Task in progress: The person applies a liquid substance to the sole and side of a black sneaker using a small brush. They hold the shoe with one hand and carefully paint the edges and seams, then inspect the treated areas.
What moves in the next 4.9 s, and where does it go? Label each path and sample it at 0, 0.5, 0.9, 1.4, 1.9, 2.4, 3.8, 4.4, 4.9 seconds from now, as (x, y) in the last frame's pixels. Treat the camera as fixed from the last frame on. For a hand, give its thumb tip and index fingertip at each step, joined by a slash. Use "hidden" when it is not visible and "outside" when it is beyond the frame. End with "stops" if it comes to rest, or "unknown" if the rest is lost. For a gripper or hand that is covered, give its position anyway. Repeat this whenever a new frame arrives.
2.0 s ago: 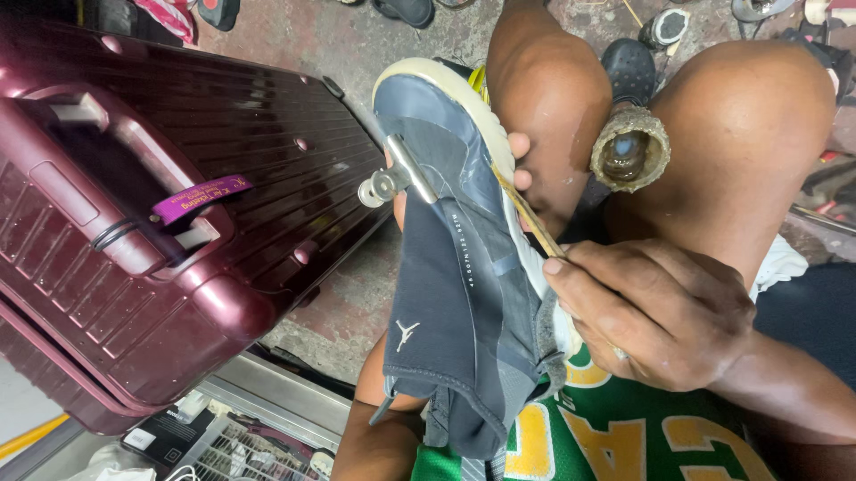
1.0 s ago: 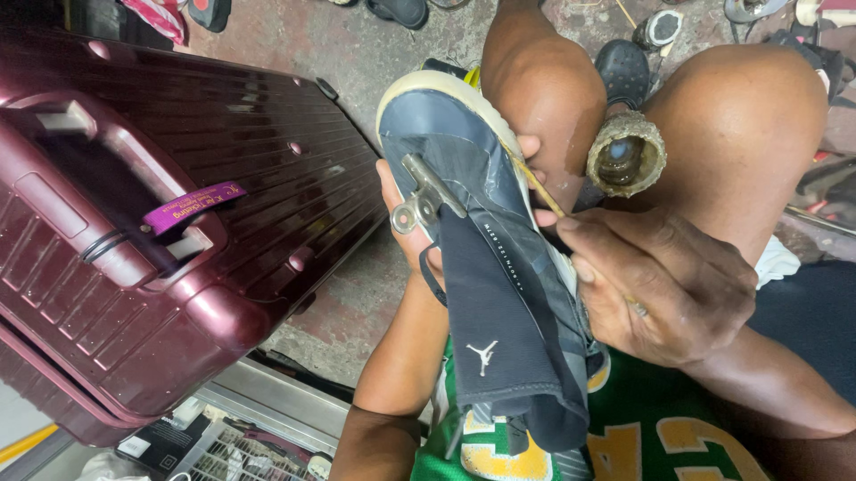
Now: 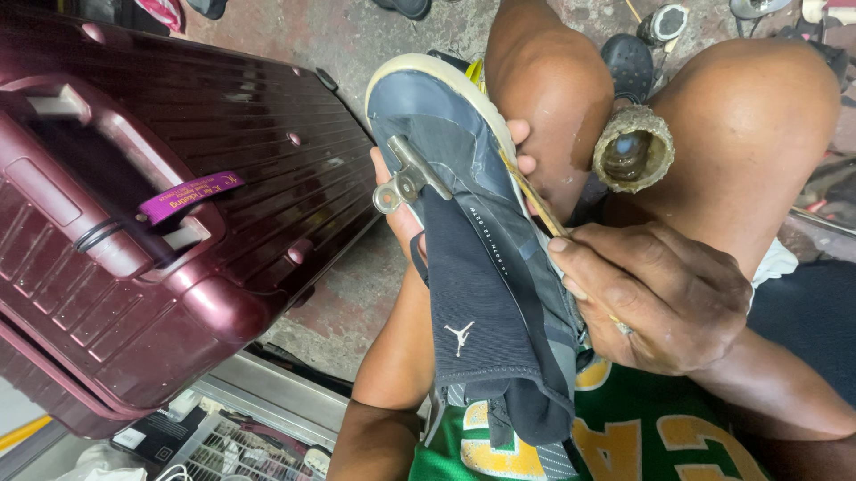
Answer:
black high-top sneaker: (473, 246) (485, 248) (485, 247) (457, 258) (446, 258) (459, 258) (488, 240) (492, 237) (485, 235)
wooden glue applicator stick: (558, 235) (583, 233) (590, 233) (789, 177) (672, 172) (742, 216) (685, 214) (615, 202) (621, 217)
left hand: (375, 149)/(483, 108) (378, 150)/(496, 117) (384, 150)/(499, 118) (386, 150)/(499, 140) (414, 160)/(498, 165) (397, 158)/(499, 151) (385, 138)/(502, 117) (390, 136)/(503, 118) (388, 143)/(501, 116)
right hand: (567, 257)/(560, 241) (583, 239)/(582, 216) (595, 231)/(596, 209) (607, 230)/(609, 212) (668, 171)/(669, 158) (718, 212)/(711, 200) (698, 208)/(685, 186) (596, 201)/(618, 195) (606, 202)/(623, 198)

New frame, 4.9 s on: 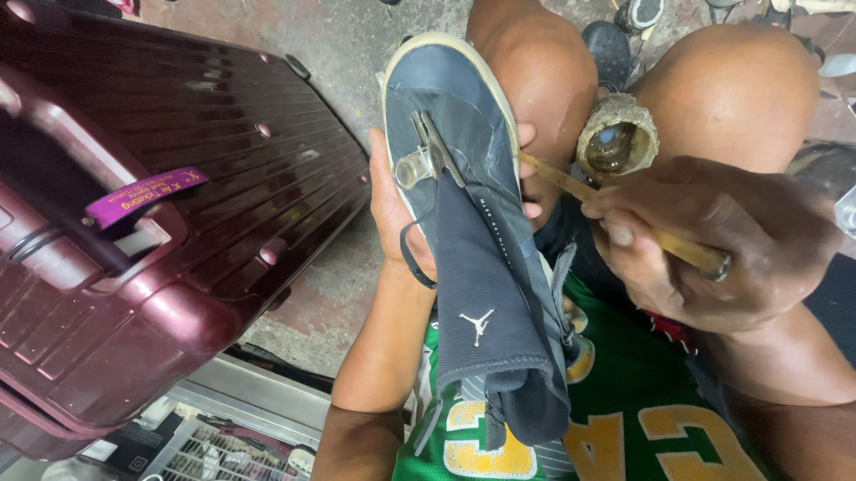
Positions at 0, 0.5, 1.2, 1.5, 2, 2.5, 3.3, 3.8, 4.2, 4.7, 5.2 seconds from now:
black high-top sneaker: (472, 230) (474, 227) (486, 220) (486, 220) (476, 228) (459, 233) (461, 237) (430, 249) (459, 243) (466, 238) (466, 240)
wooden glue applicator stick: (618, 211) (602, 212) (598, 182) (598, 171) (600, 158) (694, 154) (748, 142) (715, 155) (708, 207) (636, 96) (582, 74)
left hand: (368, 133)/(487, 103) (369, 126)/(490, 107) (371, 125)/(493, 112) (372, 125)/(489, 111) (374, 111)/(495, 103) (371, 119)/(487, 100) (369, 116)/(490, 108) (364, 121)/(482, 144) (382, 118)/(497, 111) (392, 114)/(503, 111) (393, 112)/(513, 121)
right hand: (602, 196)/(620, 191) (589, 205)/(607, 193) (588, 179)/(605, 169) (589, 162)/(600, 158) (582, 147)/(605, 146) (699, 184)/(695, 162) (740, 123)/(721, 114) (730, 151)/(719, 144) (739, 161)/(704, 143) (624, 91)/(615, 104) (559, 64)/(566, 89)

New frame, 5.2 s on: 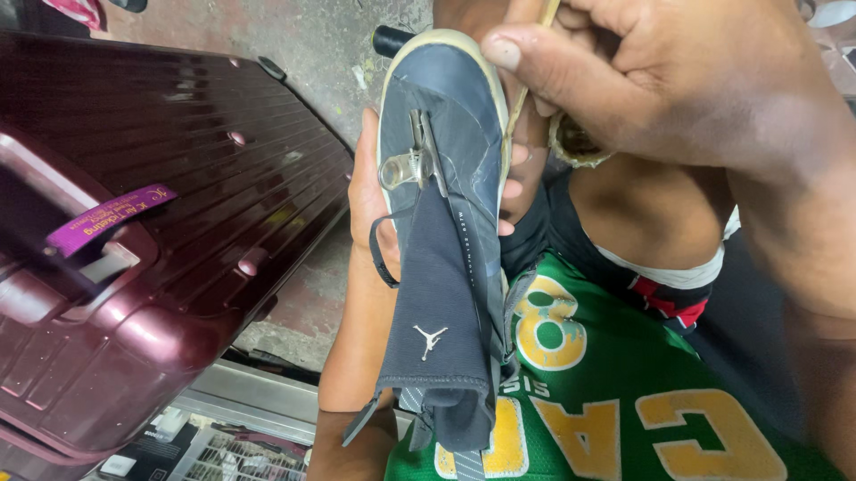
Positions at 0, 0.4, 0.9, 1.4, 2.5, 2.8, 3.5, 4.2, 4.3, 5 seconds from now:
black high-top sneaker: (444, 238) (459, 232) (457, 232) (436, 245) (464, 238) (464, 236) (461, 243) (460, 240) (461, 239) (469, 234)
wooden glue applicator stick: (532, 60) (570, 72) (650, 103) (640, 129) (596, 177) (597, 184) (736, 132) (676, 102) (728, 101) (611, 165)
left hand: (356, 115)/(481, 112) (362, 112)/(487, 105) (361, 111)/(480, 104) (345, 116)/(478, 111) (357, 122)/(457, 103) (357, 121)/(462, 112) (356, 123)/(481, 111) (356, 118)/(480, 101) (358, 115)/(479, 104) (364, 116)/(468, 98)
right hand: (505, 52)/(520, 76) (532, 96)/(549, 98) (601, 135)/(611, 125) (623, 142)/(635, 110) (597, 192)/(592, 171) (588, 191)/(582, 176) (746, 131)/(711, 103) (673, 107)/(672, 99) (750, 93)/(725, 94) (610, 178)/(605, 156)

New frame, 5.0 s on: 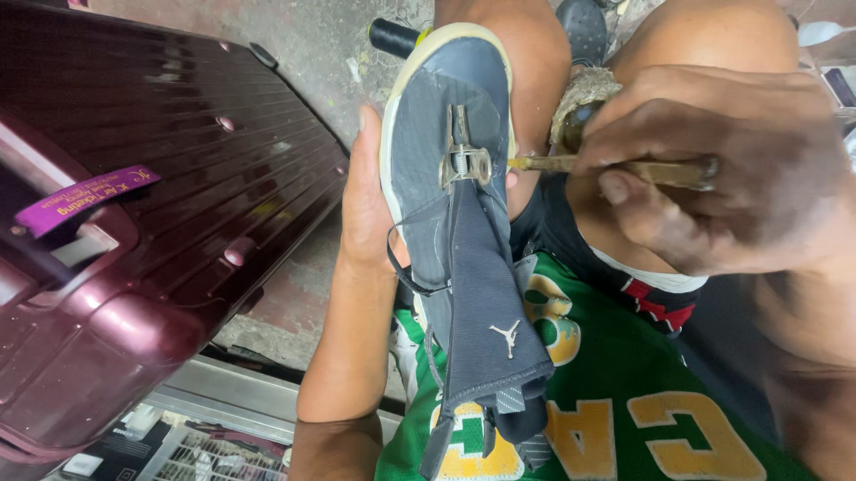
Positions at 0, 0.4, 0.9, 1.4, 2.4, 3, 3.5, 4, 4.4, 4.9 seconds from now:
black high-top sneaker: (461, 234) (461, 231) (460, 233) (461, 235) (456, 228) (464, 227) (463, 233) (437, 224) (449, 260) (452, 301)
wooden glue applicator stick: (610, 168) (611, 156) (610, 131) (613, 142) (599, 209) (610, 194) (610, 156) (740, 38) (759, 93) (739, 114)
left hand: (357, 108)/(464, 93) (358, 99)/(468, 90) (350, 102)/(470, 99) (356, 108)/(472, 99) (353, 106)/(473, 104) (360, 97)/(483, 98) (358, 105)/(474, 88) (353, 95)/(479, 104) (346, 124)/(474, 109) (319, 143)/(494, 127)
right hand: (608, 181)/(604, 158) (594, 164)/(596, 143) (591, 135)/(586, 120) (593, 143)/(592, 129) (587, 214)/(589, 197) (592, 201)/(600, 184) (587, 154)/(590, 146) (805, 124)/(770, 115) outside/(810, 117) (766, 97)/(735, 111)

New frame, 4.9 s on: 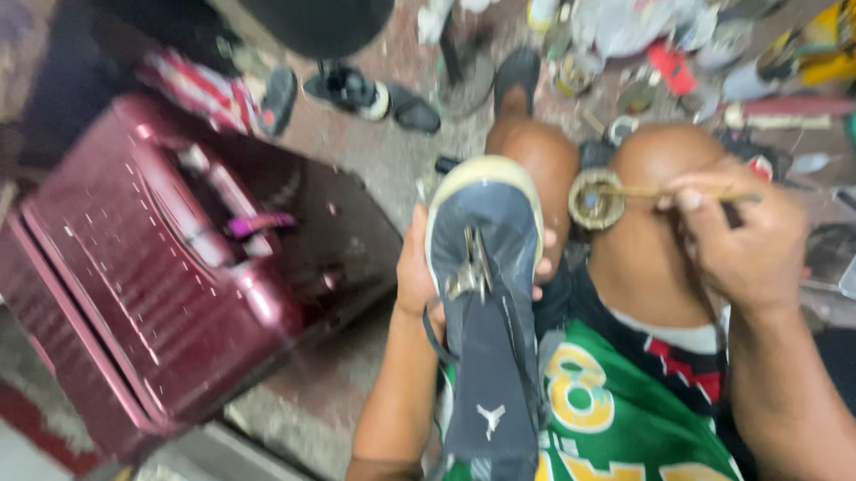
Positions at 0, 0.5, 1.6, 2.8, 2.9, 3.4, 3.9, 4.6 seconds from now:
black high-top sneaker: (488, 314) (481, 284) (504, 282) (503, 292) (507, 294) (501, 308) (510, 311) (512, 309)
wooden glue applicator stick: (675, 192) (714, 225) (690, 216) (640, 231) (657, 240) (702, 248) (613, 224) (603, 223)
left hand: (411, 201)/(519, 196) (406, 162)/(520, 169) (435, 188)/(521, 175) (426, 203)/(514, 193) (429, 208)/(513, 192) (445, 219)/(525, 217) (446, 224)/(529, 221) (449, 221)/(532, 219)
right hand: (688, 182)/(674, 191) (749, 222)/(729, 225) (733, 224)/(712, 225) (638, 239)/(636, 226) (672, 233)/(660, 228) (725, 279)/(712, 268) (622, 222)/(624, 219) (607, 223)/(612, 217)

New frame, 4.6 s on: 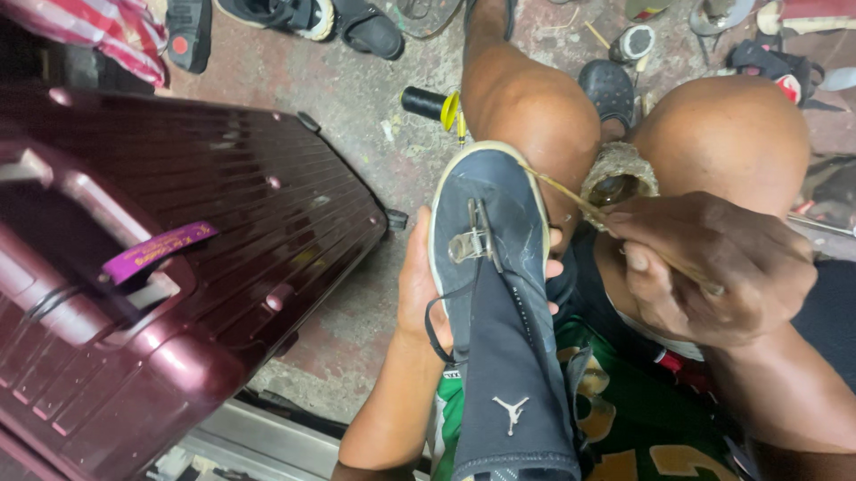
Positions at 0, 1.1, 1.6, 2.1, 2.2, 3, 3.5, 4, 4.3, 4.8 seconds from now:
wooden glue applicator stick: (622, 227) (621, 241) (764, 241) (649, 218) (652, 217) (641, 219) (634, 221) (641, 229) (651, 230) (638, 227)
right hand: (629, 227)/(635, 218) (617, 242)/(632, 227) (647, 260)/(662, 246) (634, 218)/(646, 208) (643, 220)/(651, 205) (660, 231)/(668, 222) (636, 224)/(644, 215) (639, 231)/(651, 216) (651, 225)/(658, 212) (629, 222)/(642, 209)

